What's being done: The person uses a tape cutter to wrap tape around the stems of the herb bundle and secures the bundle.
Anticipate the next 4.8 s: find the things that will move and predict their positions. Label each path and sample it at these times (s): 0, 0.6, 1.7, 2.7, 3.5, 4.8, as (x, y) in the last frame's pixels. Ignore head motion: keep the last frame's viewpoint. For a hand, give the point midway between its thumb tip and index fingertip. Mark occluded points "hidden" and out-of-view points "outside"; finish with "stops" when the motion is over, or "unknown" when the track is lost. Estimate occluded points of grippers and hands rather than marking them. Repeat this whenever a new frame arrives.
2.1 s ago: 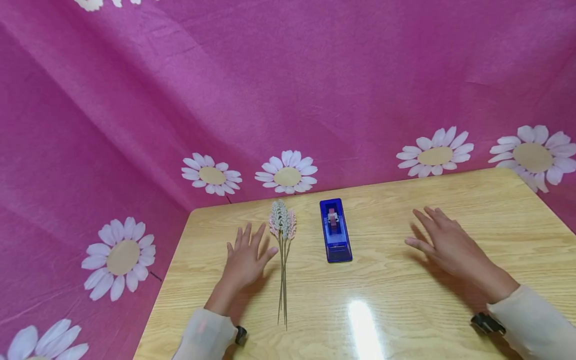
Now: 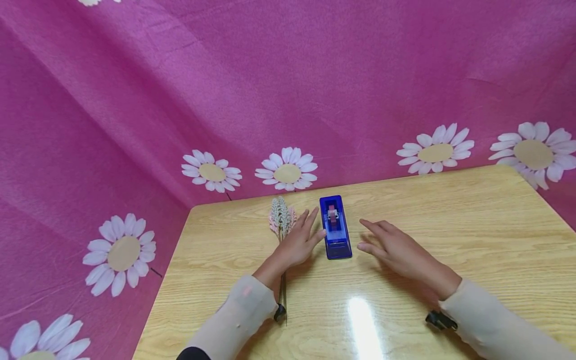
strip of clear tape: hidden hidden (334, 228) (335, 231) (336, 236) (338, 245)
right hand: (361, 229) (342, 232) (333, 233) (335, 238) (337, 246) (341, 257)

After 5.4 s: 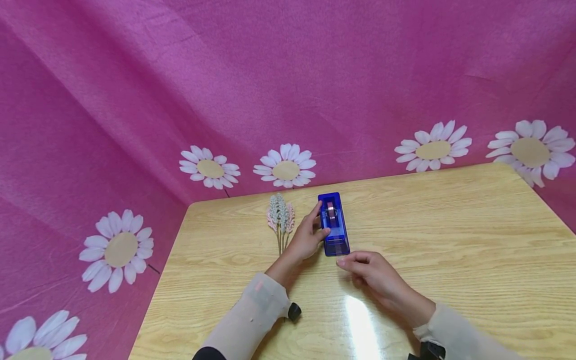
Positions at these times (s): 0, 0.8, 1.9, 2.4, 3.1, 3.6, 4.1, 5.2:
strip of clear tape: (337, 247) (338, 252) (339, 261) stops
right hand: (340, 261) (340, 269) (341, 283) (341, 292) (348, 277) (352, 244) (345, 224) (340, 210)

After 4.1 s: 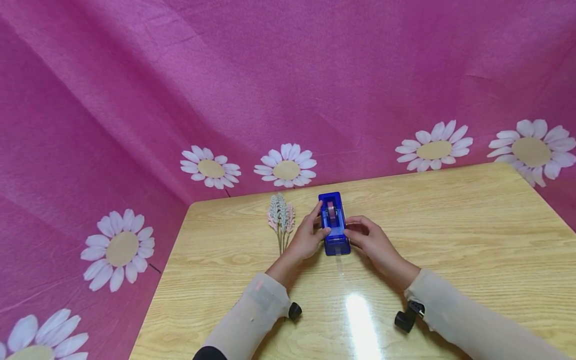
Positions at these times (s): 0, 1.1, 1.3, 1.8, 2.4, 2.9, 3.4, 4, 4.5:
left hand: (327, 211) (327, 211) (327, 211) (318, 223) (294, 236) (288, 251) (282, 251) (279, 246) (275, 241)
right hand: (346, 223) (340, 210) stops

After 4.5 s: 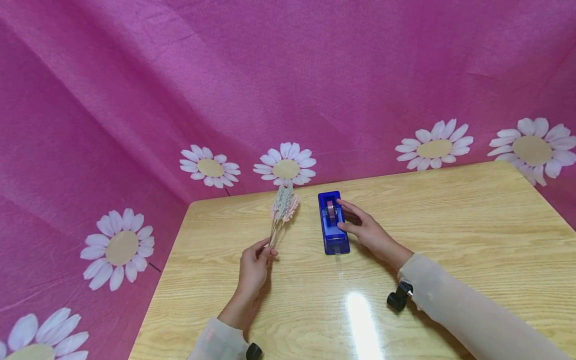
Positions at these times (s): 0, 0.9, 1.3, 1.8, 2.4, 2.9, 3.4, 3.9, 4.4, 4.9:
pink and grey-green herb bundle: (281, 219) (288, 212) (291, 210) (294, 208) (296, 207) (300, 207) (330, 254) (344, 276) (359, 262) (377, 244)
strip of clear tape: (338, 259) (338, 259) (338, 259) (339, 257) (340, 253) (337, 240) (335, 232) (333, 222) (333, 229) (333, 240)
left hand: (275, 240) (278, 241) (281, 240) (282, 241) (282, 240) (282, 242) (285, 270) (299, 276) (322, 263) (331, 253)

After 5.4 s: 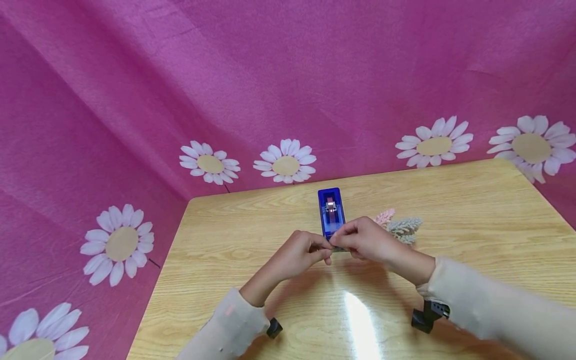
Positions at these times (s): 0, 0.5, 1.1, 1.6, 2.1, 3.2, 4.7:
right hand: (333, 241) (335, 241) (337, 244) (337, 244) (340, 240) (339, 251) (343, 215)

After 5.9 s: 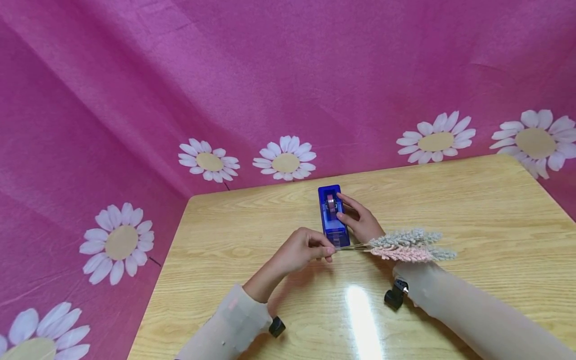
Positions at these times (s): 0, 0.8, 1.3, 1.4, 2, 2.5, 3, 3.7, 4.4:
pink and grey-green herb bundle: (382, 246) (381, 239) (384, 241) (383, 239) (378, 233) (377, 231) (375, 230) (376, 239) (374, 237)

